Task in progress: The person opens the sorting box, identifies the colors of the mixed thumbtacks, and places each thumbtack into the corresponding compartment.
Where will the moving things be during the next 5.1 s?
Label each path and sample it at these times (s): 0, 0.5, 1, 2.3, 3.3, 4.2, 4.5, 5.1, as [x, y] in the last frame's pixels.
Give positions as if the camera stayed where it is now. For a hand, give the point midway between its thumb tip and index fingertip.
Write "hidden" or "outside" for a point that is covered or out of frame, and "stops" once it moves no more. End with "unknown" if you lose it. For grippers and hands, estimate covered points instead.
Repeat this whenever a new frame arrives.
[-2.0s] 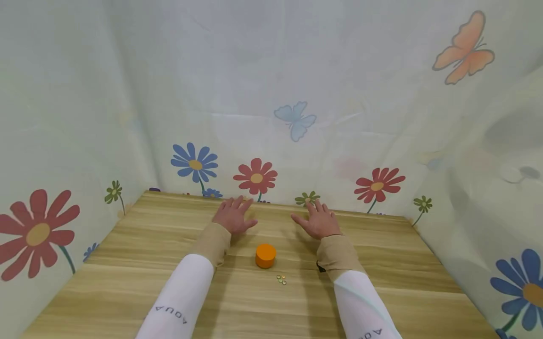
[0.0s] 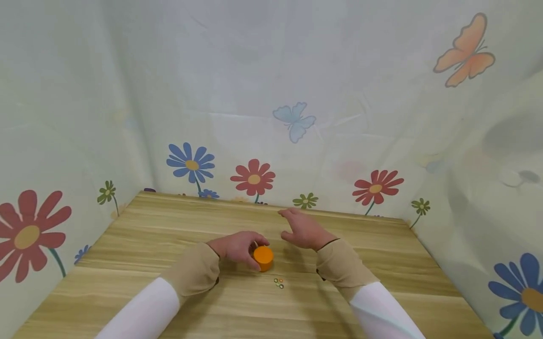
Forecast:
right hand: [284, 220] [282, 223] [277, 240] [264, 256] [265, 257] [264, 252] stops

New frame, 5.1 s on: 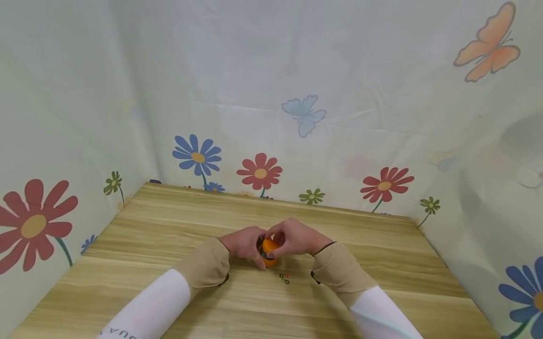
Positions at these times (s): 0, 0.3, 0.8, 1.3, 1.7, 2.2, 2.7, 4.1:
orange round tin lid: [271, 246] [273, 244] [278, 242] [286, 239] [288, 239] [290, 242] stops
right hand: [271, 245] [273, 245] [280, 243] [285, 239] [290, 240] [291, 242] [294, 242] [295, 245]

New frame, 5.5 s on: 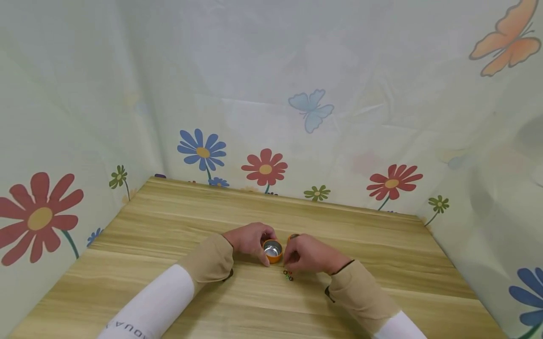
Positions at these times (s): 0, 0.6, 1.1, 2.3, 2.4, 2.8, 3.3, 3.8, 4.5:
black thumbtack: [285, 272] [285, 272] [284, 272] [281, 267] [282, 266] [283, 257] [280, 247] [284, 239] [295, 231]
right hand: [289, 263] [289, 267] [289, 267] [286, 262] [287, 260] [288, 254] [286, 247] [290, 240] [298, 233]

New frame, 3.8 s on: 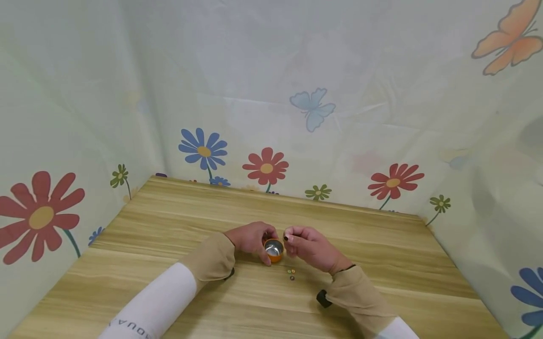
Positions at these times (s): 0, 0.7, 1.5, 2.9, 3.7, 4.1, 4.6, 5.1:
black thumbtack: [286, 238] [297, 230] [298, 229] [294, 232] [276, 235] [274, 238] [272, 242] [273, 245]
right hand: [292, 239] [300, 232] [300, 232] [298, 235] [282, 235] [279, 238] stops

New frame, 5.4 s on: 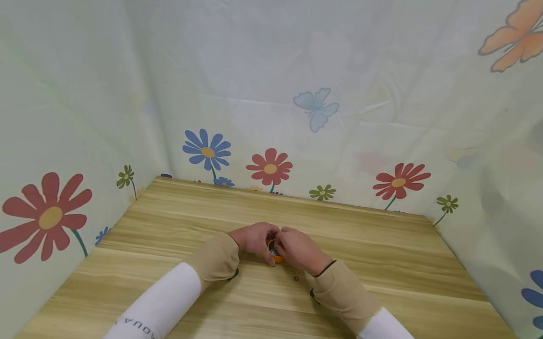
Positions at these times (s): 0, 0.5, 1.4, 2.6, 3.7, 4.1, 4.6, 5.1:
green thumbtack: [293, 272] [293, 272] [293, 272] [293, 272] [293, 272] [292, 272] [290, 268] [286, 254]
right hand: [281, 244] [281, 245] [281, 246] [284, 244] [298, 265] [297, 265] [297, 266] [291, 253]

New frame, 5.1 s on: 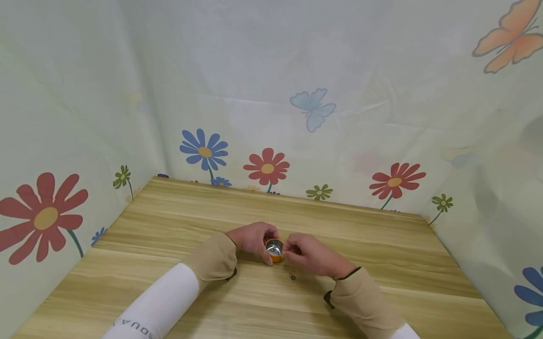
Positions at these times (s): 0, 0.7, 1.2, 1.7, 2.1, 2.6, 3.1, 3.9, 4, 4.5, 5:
green thumbtack: [283, 253] [286, 231] [295, 225] [298, 223] [298, 225] [300, 228] [299, 229] [297, 229] [297, 229] [288, 228] [284, 226]
right hand: [288, 252] [293, 233] [300, 228] [300, 226] [300, 228] [300, 230] [300, 230] [300, 231] [299, 231] [294, 232] [291, 227]

